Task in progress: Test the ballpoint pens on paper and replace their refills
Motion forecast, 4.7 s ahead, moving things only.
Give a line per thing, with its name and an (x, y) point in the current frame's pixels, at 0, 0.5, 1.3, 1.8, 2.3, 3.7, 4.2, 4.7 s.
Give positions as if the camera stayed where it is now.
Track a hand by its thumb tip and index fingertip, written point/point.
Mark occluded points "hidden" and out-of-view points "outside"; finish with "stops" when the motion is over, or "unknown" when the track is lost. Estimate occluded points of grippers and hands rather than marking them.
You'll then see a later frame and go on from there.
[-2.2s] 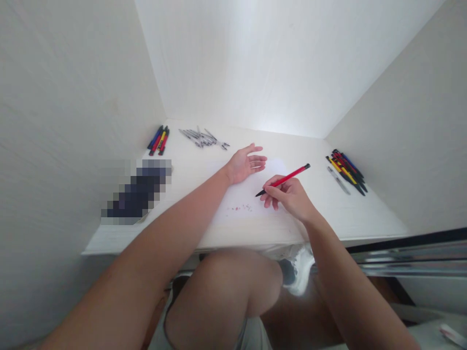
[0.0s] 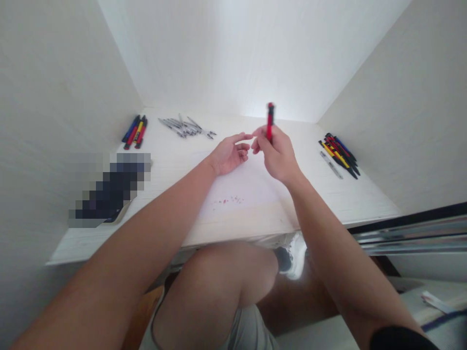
red ballpoint pen barrel: (270, 122) (248, 136) (251, 142) (250, 141) (246, 138) (270, 133) (270, 137) (270, 138)
left hand: (247, 134)/(250, 138) (229, 115)/(238, 141) (240, 121)/(235, 142) (240, 122)/(238, 142) (238, 123)/(239, 139) (248, 144)/(244, 154) (241, 147)/(245, 149) (242, 153)/(244, 153)
right hand: (258, 134)/(254, 140) (244, 135)/(252, 143) (250, 143)/(256, 149) (247, 143)/(252, 150) (241, 137)/(238, 140) (269, 102)/(273, 131) (271, 111)/(277, 133) (273, 117)/(276, 135)

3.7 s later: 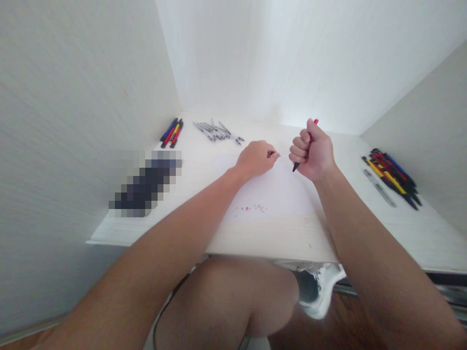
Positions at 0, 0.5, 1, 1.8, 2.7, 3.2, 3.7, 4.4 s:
black pen cap with clip: (271, 154) (272, 154) (272, 159) (275, 171) stops
left hand: (278, 153)/(272, 163) (269, 156)/(274, 158) (269, 161)/(272, 162) (269, 169)/(270, 172) (277, 168)/(273, 164) (287, 159)/(276, 161) (281, 143)/(277, 153) (272, 135)/(266, 151)
right hand: (310, 110)/(310, 141) (310, 120)/(314, 144) (311, 126)/(312, 146) (307, 123)/(303, 145) (322, 120)/(302, 139) (323, 118)/(300, 136) (308, 123)/(303, 146) (290, 133)/(297, 151)

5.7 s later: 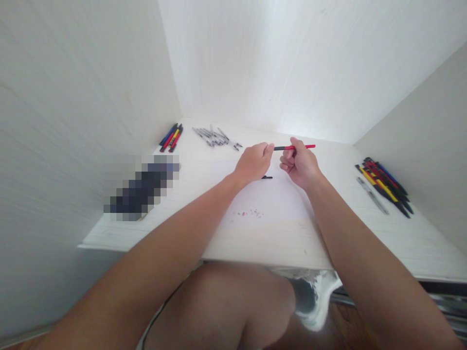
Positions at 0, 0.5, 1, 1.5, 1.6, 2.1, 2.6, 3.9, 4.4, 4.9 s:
left hand: (272, 143)/(268, 159) (273, 141)/(265, 158) (281, 149)/(270, 160) (279, 153)/(275, 157) (279, 150)/(272, 160) (281, 158)/(277, 151) (279, 149)/(272, 163) (282, 152)/(275, 157) (281, 148)/(272, 159) (279, 149)/(272, 159)
right hand: (289, 136)/(295, 155) (287, 139)/(294, 156) (288, 139)/(297, 156) (285, 143)/(296, 158) stops

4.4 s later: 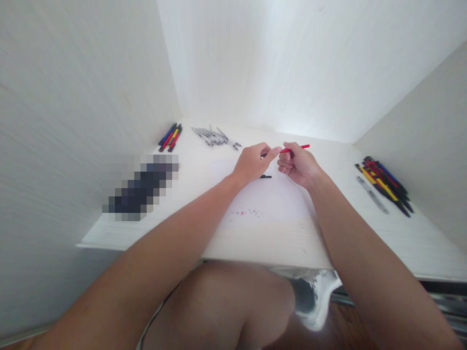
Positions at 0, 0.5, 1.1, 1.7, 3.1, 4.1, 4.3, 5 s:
red ballpoint pen barrel: (294, 149) (295, 148) (295, 149) (301, 148) (301, 150) (298, 150) (298, 150) (307, 146)
black pen grip tip: hidden hidden (264, 146) (255, 145) (251, 145) (260, 152) (253, 146) (250, 144)
thin pen refill: hidden hidden (278, 148) (275, 147) (273, 147) (276, 145) (276, 146) (271, 141)
left hand: (280, 147)/(271, 159) (278, 148)/(271, 158) (267, 140)/(265, 149) (256, 142)/(257, 144) (254, 142)/(256, 144) (267, 145)/(268, 147) (272, 141)/(268, 147) (268, 140)/(266, 142)
right hand: (282, 145)/(295, 158) (284, 145)/(296, 157) (292, 141)/(284, 148) (297, 141)/(291, 145) (287, 147)/(290, 148) (286, 144)/(290, 145) (284, 143)/(288, 145) (310, 135)/(301, 141)

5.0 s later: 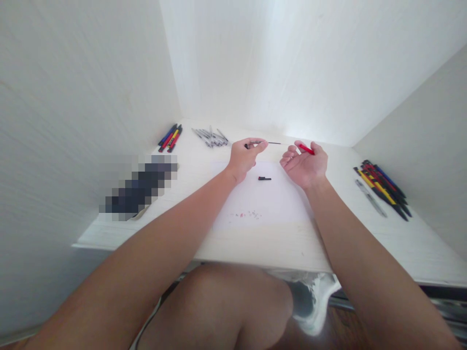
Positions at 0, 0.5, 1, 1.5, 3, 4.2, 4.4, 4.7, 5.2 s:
red ballpoint pen barrel: (306, 149) (302, 153) (296, 160) (288, 161) (288, 166) (292, 166) (293, 167) (292, 166) (289, 170)
black pen grip tip: (250, 146) (249, 147) (249, 149) (249, 149) (250, 148) (262, 156) (260, 153) (258, 152) (256, 156)
thin pen refill: (270, 143) (270, 144) (269, 147) (270, 148) (271, 148) (273, 155) (273, 154) (272, 153) (268, 158)
left hand: (267, 142)/(265, 143) (268, 144)/(267, 144) (268, 146)/(267, 148) (267, 147)/(266, 149) (267, 147)/(266, 149) (278, 158)/(275, 153) (273, 156)/(273, 145) (267, 154)/(268, 154) (261, 159)/(263, 161)
right hand: (309, 137)/(300, 144) (297, 144)/(304, 153) (287, 148)/(292, 151) (279, 152)/(281, 150) (278, 154)/(277, 156) (277, 156)/(279, 156) (279, 156)/(279, 155) (281, 155)/(281, 155) (276, 157)/(274, 158)

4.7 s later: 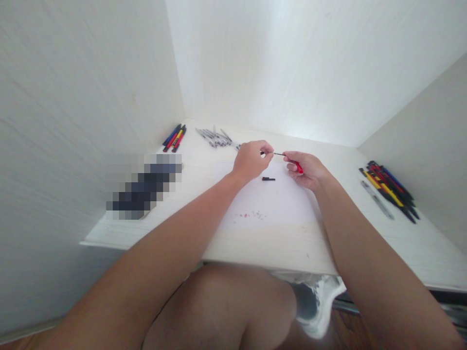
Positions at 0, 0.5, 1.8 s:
red ballpoint pen barrel: (297, 166) (294, 171) (296, 179)
black pen grip tip: (262, 153) (260, 156) (264, 162)
thin pen refill: (277, 154) (272, 158) (269, 165)
left hand: (271, 154)/(272, 155) (265, 159)/(267, 161) (266, 165)/(266, 165)
right hand: (285, 156)/(285, 155) (280, 157)/(279, 158) (279, 184)/(279, 180)

